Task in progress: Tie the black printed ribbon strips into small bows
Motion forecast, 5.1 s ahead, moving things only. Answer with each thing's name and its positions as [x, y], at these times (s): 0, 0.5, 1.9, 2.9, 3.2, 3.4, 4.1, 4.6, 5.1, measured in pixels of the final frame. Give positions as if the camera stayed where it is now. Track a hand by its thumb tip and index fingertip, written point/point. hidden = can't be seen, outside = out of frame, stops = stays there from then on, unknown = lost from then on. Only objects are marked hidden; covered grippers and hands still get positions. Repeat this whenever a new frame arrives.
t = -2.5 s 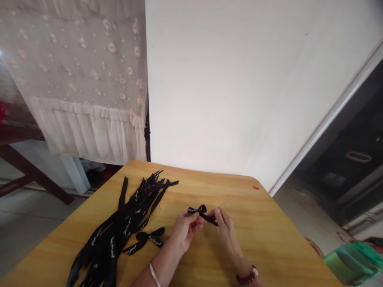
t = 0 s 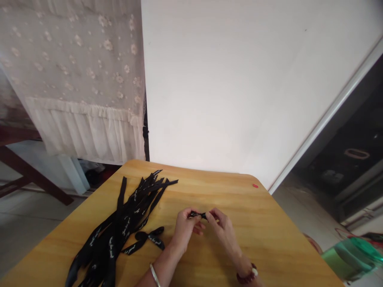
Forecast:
right hand: [207, 212]/[208, 221] [206, 214]/[208, 224] [205, 216]/[205, 211] [205, 215]/[208, 223] [204, 216]/[207, 222] [205, 214]/[207, 221] [204, 216]/[206, 222] [204, 216]/[206, 220] [206, 214]/[207, 219]

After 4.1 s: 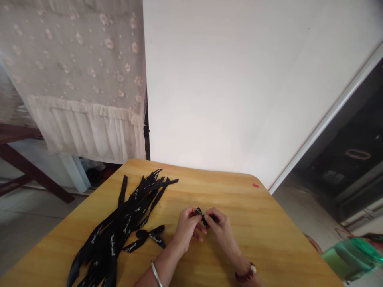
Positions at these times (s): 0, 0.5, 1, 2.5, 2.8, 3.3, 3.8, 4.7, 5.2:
right hand: [204, 215]/[206, 221] [205, 215]/[207, 220] [206, 213]/[208, 218] [206, 216]/[206, 218] [205, 214]/[205, 219] [205, 214]/[206, 220] [206, 213]/[207, 218] [209, 211]/[207, 216] [210, 209]/[209, 220]

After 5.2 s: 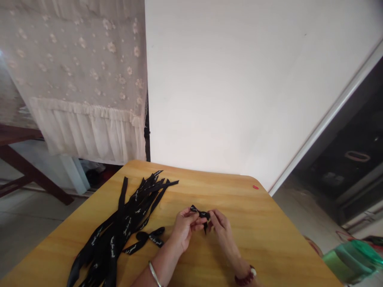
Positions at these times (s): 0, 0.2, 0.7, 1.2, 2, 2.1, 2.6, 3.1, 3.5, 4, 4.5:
left hand: [201, 213]/[197, 211] [203, 217]/[200, 213] [206, 220]/[201, 215] [206, 220]/[203, 218] [205, 214]/[200, 216] [206, 214]/[201, 216] [206, 214]/[200, 214] [207, 215]/[202, 216] [198, 209]/[197, 209] [206, 218]/[202, 217] [205, 217]/[201, 216]
right hand: [210, 211]/[209, 221] [211, 211]/[209, 218] [208, 219]/[207, 220] [208, 219]/[206, 220] [205, 219]/[205, 221] [205, 218]/[205, 222] [208, 214]/[209, 223] [206, 217]/[206, 219] [209, 213]/[209, 216] [204, 217]/[205, 217] [204, 216]/[205, 220]

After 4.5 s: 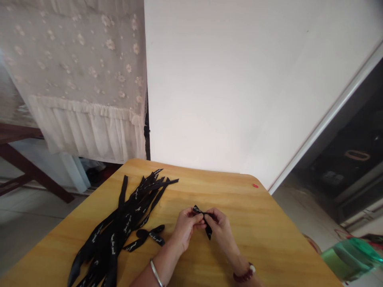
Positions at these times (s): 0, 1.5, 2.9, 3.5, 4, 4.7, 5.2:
black printed ribbon bow: [203, 214] [206, 225] [202, 216] stops
left hand: [205, 216]/[201, 214] [212, 231]/[214, 231] [203, 211]/[200, 213] [201, 216]/[199, 215] [203, 218]/[201, 217] [201, 208]/[199, 214] [204, 213]/[200, 216]

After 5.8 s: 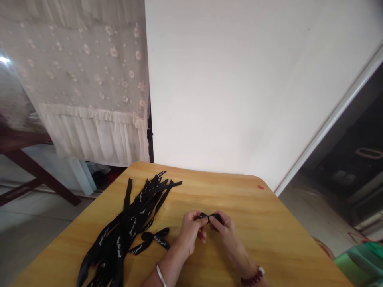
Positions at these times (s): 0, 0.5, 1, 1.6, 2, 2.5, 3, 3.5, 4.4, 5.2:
black printed ribbon bow: [208, 217] [210, 215] [209, 215] [205, 215] [202, 212] [201, 211] [200, 211] [202, 213] [207, 217] [206, 219]
left hand: [209, 217]/[205, 220] [204, 211]/[203, 210] [211, 219]/[209, 217] [209, 218]/[206, 217] [204, 213]/[201, 215] [203, 213]/[199, 211] [203, 212]/[200, 210] [205, 214]/[203, 212] [212, 218]/[205, 216] [205, 210]/[202, 215]
right hand: [209, 217]/[212, 223] [210, 215]/[212, 222] [209, 215]/[210, 220] [206, 219]/[207, 218] [208, 217]/[206, 217] [207, 220]/[205, 217] [209, 219]/[206, 217] [214, 213]/[210, 214] [209, 217]/[212, 223] [210, 216]/[212, 223]

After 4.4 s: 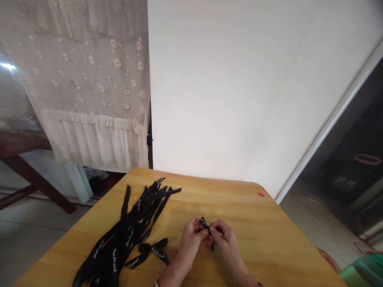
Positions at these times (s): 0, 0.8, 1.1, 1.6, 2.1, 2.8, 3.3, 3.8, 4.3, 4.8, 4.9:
left hand: [212, 228]/[205, 225] [204, 219]/[202, 225] [205, 220]/[202, 225] [201, 217]/[200, 224] [211, 229]/[208, 226] [209, 225]/[205, 224] [209, 225]/[205, 225] [208, 225]/[204, 226] [209, 227]/[205, 228] stops

